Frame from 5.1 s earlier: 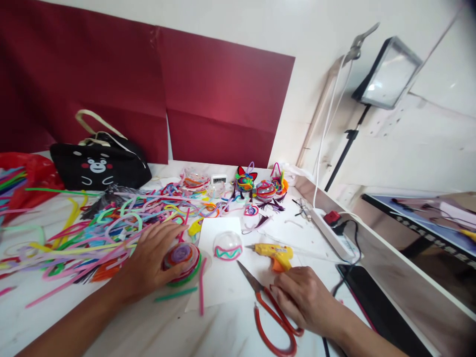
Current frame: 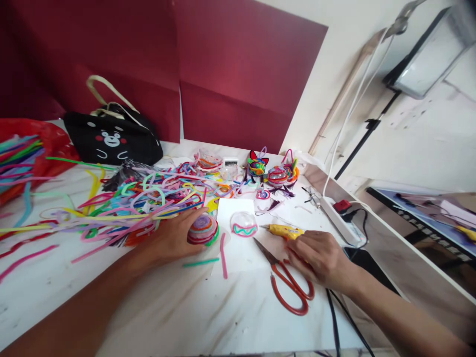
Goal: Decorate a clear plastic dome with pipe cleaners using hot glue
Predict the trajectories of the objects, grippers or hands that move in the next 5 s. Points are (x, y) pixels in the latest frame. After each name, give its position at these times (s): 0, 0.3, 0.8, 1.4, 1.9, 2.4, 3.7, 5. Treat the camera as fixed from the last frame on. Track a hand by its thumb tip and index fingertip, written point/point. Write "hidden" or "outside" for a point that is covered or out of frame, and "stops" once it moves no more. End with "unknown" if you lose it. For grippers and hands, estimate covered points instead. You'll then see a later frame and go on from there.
tangled pile of colorful pipe cleaners: (145, 201) (145, 201) (145, 201) (145, 199) (143, 191) (155, 189) (156, 185) (154, 192)
left hand: (202, 244)/(207, 211) (198, 244)/(206, 216) (195, 242)/(205, 217) (201, 245)/(204, 216) (184, 206)/(183, 194) (175, 206)/(174, 195) (175, 216)/(188, 206) (116, 189)/(114, 186)
right hand: (286, 250)/(287, 254) (249, 215)/(244, 217) (203, 215)/(207, 206) (208, 186)/(207, 190) (201, 184)/(197, 185) (214, 206)/(206, 209) (206, 212)/(202, 216) (208, 204)/(200, 205)

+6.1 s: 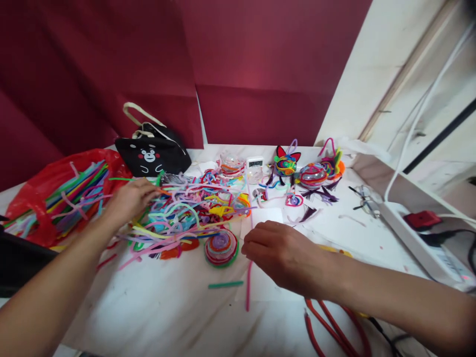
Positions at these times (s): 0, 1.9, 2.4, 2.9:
tangled pile of colorful pipe cleaners: (182, 213) (198, 219) stops
right hand: (253, 251)/(252, 263) (281, 270)/(288, 282) (287, 279)/(292, 286) (294, 284)/(301, 294)

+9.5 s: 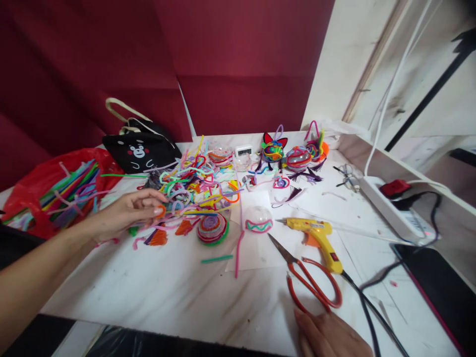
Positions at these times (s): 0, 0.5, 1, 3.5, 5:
lilac pipe cleaner: (241, 206) (241, 206) (241, 206) (254, 189) (212, 183)
left hand: (165, 211)/(164, 206) (187, 230)/(179, 227) (182, 228)/(175, 227) (198, 188)/(198, 190) (229, 200)/(218, 206)

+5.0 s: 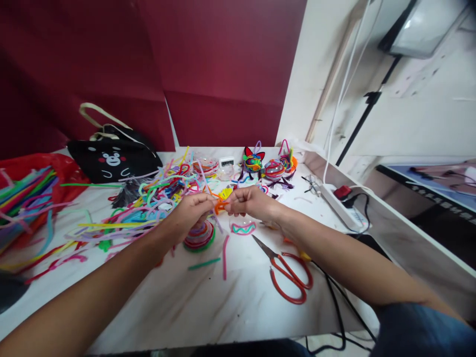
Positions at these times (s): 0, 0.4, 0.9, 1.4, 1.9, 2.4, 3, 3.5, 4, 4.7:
orange pipe cleaner: (220, 204) (230, 205) (243, 216) (243, 229) (245, 232) (248, 226) (245, 234) (246, 228) (243, 228) (240, 235)
left hand: (219, 204)/(208, 210) (225, 211)/(216, 216) (240, 221)/(231, 231) (239, 234)/(237, 240) (239, 234)/(237, 241) (229, 241)/(240, 239) (239, 236)/(238, 241) (240, 236)/(239, 244) (239, 235)/(237, 246) (237, 240)/(238, 245)
right hand: (224, 213)/(228, 208) (237, 207)/(248, 205) (243, 229)/(251, 224) (248, 232)/(248, 234) (254, 232)/(253, 236) (257, 231)/(256, 233) (253, 234)/(251, 237) (243, 236)/(249, 246) (241, 237)/(246, 247) (243, 241)/(242, 248)

